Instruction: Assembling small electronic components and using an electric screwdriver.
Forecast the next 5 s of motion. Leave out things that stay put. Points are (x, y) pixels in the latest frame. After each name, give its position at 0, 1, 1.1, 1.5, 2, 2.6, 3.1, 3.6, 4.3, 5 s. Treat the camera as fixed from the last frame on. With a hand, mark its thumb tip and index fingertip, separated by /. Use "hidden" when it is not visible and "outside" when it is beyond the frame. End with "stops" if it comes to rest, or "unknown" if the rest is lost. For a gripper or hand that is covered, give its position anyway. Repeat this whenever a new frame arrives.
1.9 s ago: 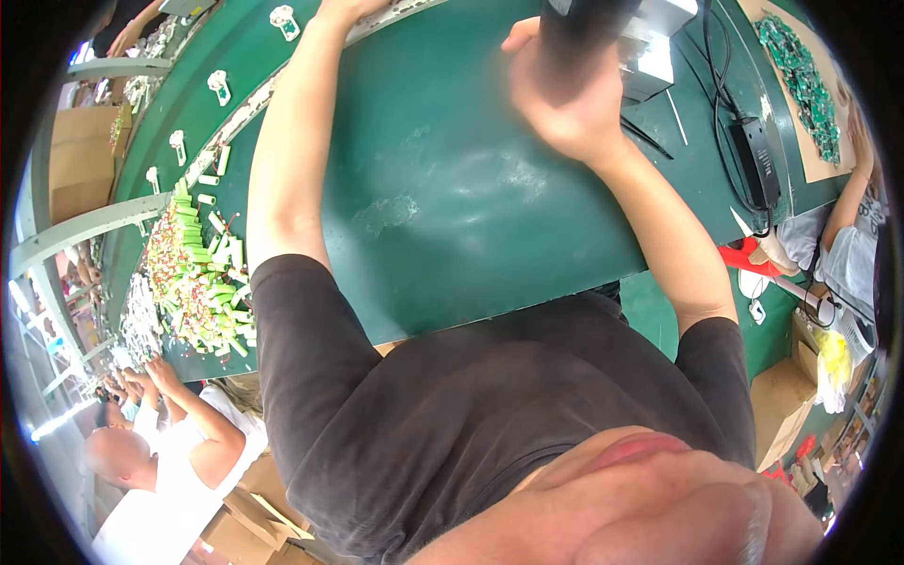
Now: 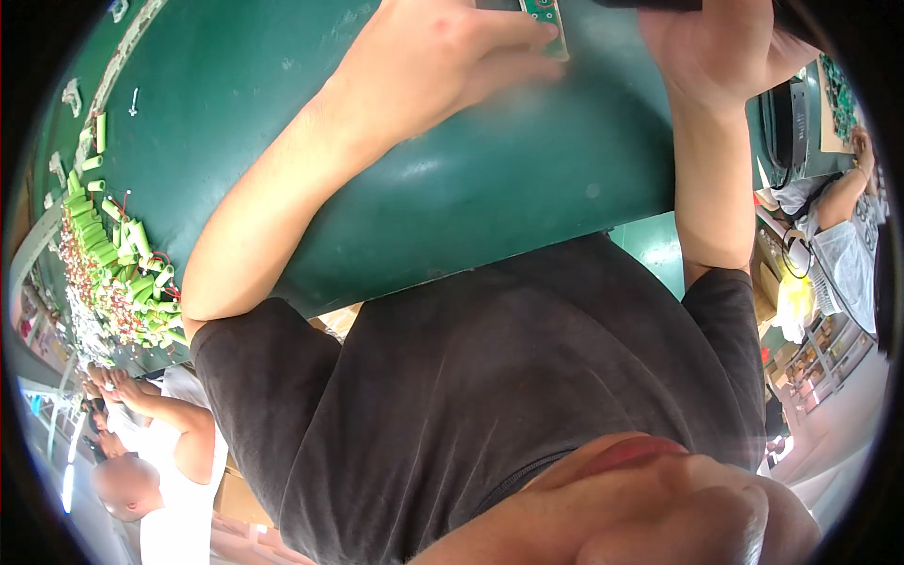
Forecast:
black electric screwdriver: (692, 4) outside outside hidden hidden hidden outside outside outside outside

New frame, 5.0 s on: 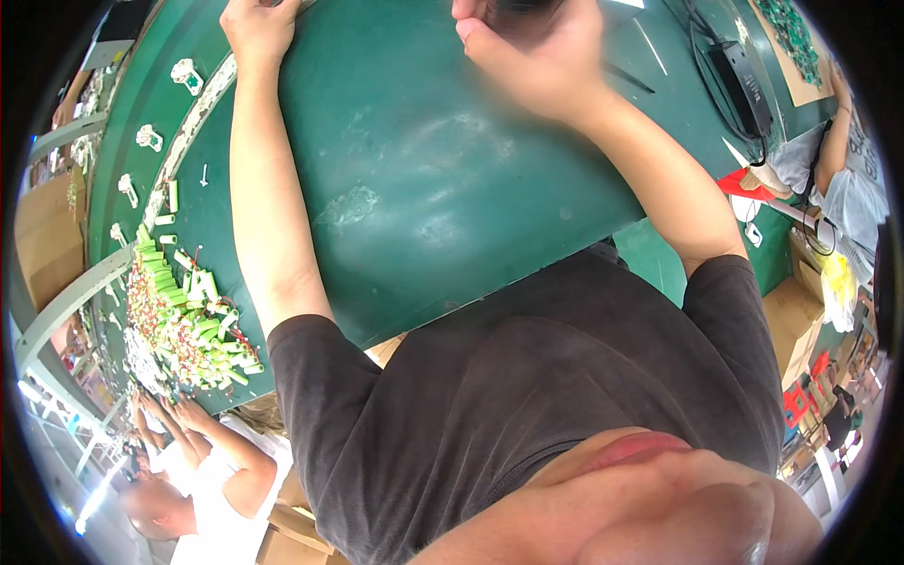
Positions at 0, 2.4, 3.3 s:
black electric screwdriver: (523, 7) hidden (515, 53)
left hand: outside (487, 120)/(485, 85) (359, 21)/outside
right hand: (463, 34)/outside outside/(532, 4) outside

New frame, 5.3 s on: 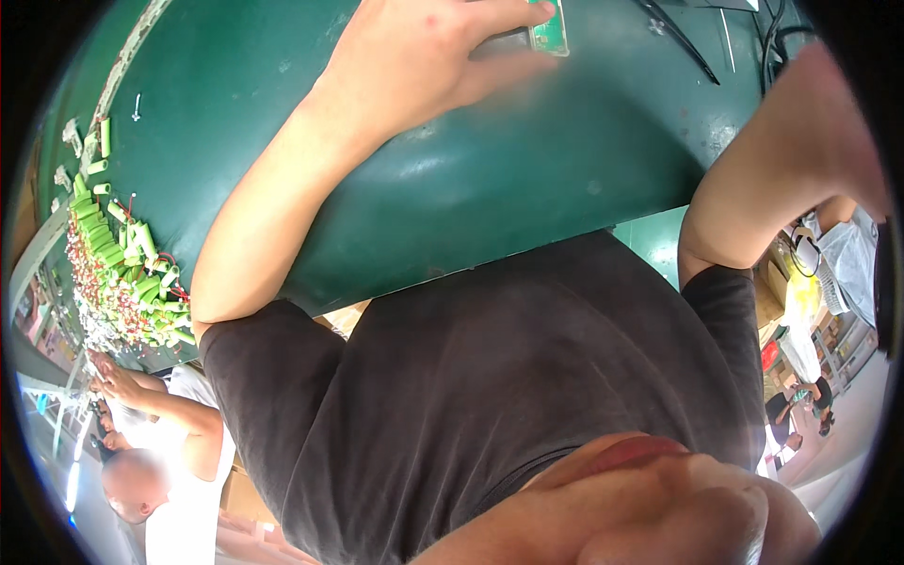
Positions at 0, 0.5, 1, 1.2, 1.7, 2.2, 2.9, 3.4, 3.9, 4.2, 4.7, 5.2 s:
black electric screwdriver: hidden hidden outside outside hidden hidden outside outside (766, 9) outside outside outside
white housing with green circuit board: (548, 23) (547, 14) (546, 5) (547, 10) outside hidden hidden hidden hidden hidden hidden hidden
white housing with green circuit board: hidden hidden hidden hidden hidden hidden hidden outside (532, 2) (528, 8) (539, 17) outside

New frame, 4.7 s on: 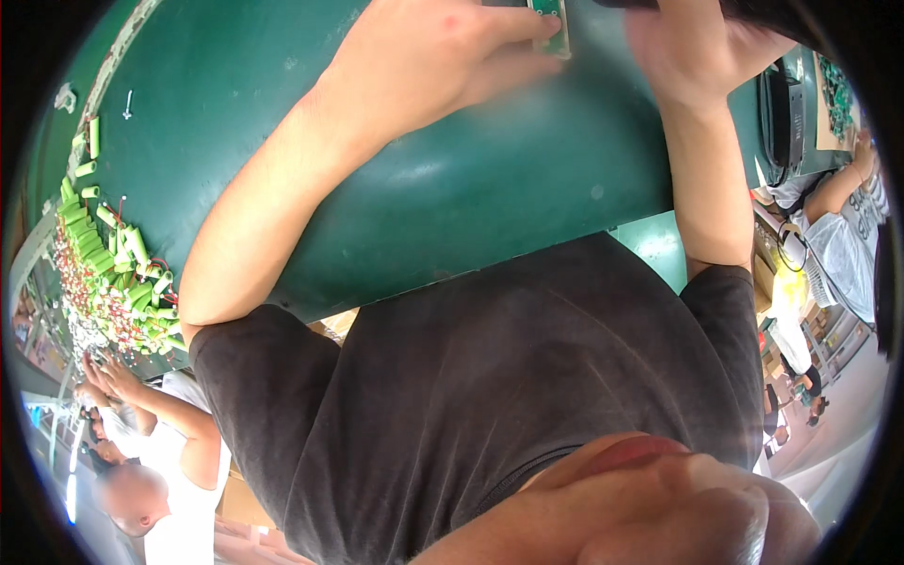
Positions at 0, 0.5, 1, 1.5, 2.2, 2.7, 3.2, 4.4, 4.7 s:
black electric screwdriver: (727, 8) outside hidden hidden hidden hidden hidden hidden hidden
white housing with green circuit board: (549, 17) outside hidden hidden hidden hidden hidden hidden hidden
left hand: (544, 58)/(544, 27) (524, 44)/(522, 13) unknown

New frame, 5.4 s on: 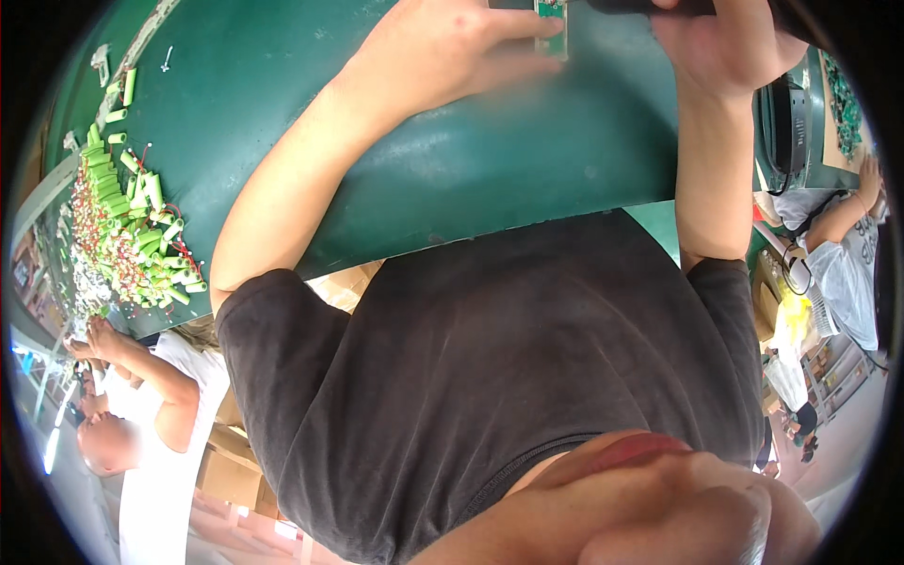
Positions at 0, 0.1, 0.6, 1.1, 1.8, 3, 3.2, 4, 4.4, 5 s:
black electric screwdriver: (699, 7) (694, 3) outside hidden outside outside (772, 19) (703, 6) (662, 4) outside
white housing with green circuit board: (551, 17) (549, 17) outside (572, 22) hidden hidden hidden hidden hidden hidden
white housing with green circuit board: hidden hidden hidden hidden hidden outside outside (561, 32) (565, 17) hidden
left hand: (542, 60)/(550, 28) (539, 61)/(547, 29) (528, 44)/(537, 12) (555, 64)/(558, 27) unknown

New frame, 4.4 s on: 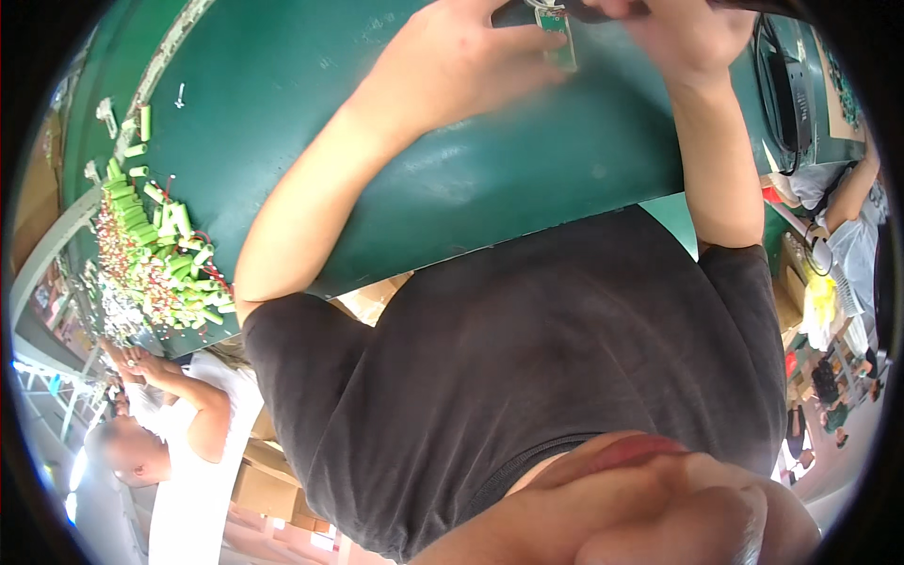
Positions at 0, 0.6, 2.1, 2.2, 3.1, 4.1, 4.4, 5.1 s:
black electric screwdriver: (636, 7) outside hidden hidden outside outside outside hidden
white housing with green circuit board: hidden hidden (560, 40) (560, 44) (545, 26) hidden hidden hidden

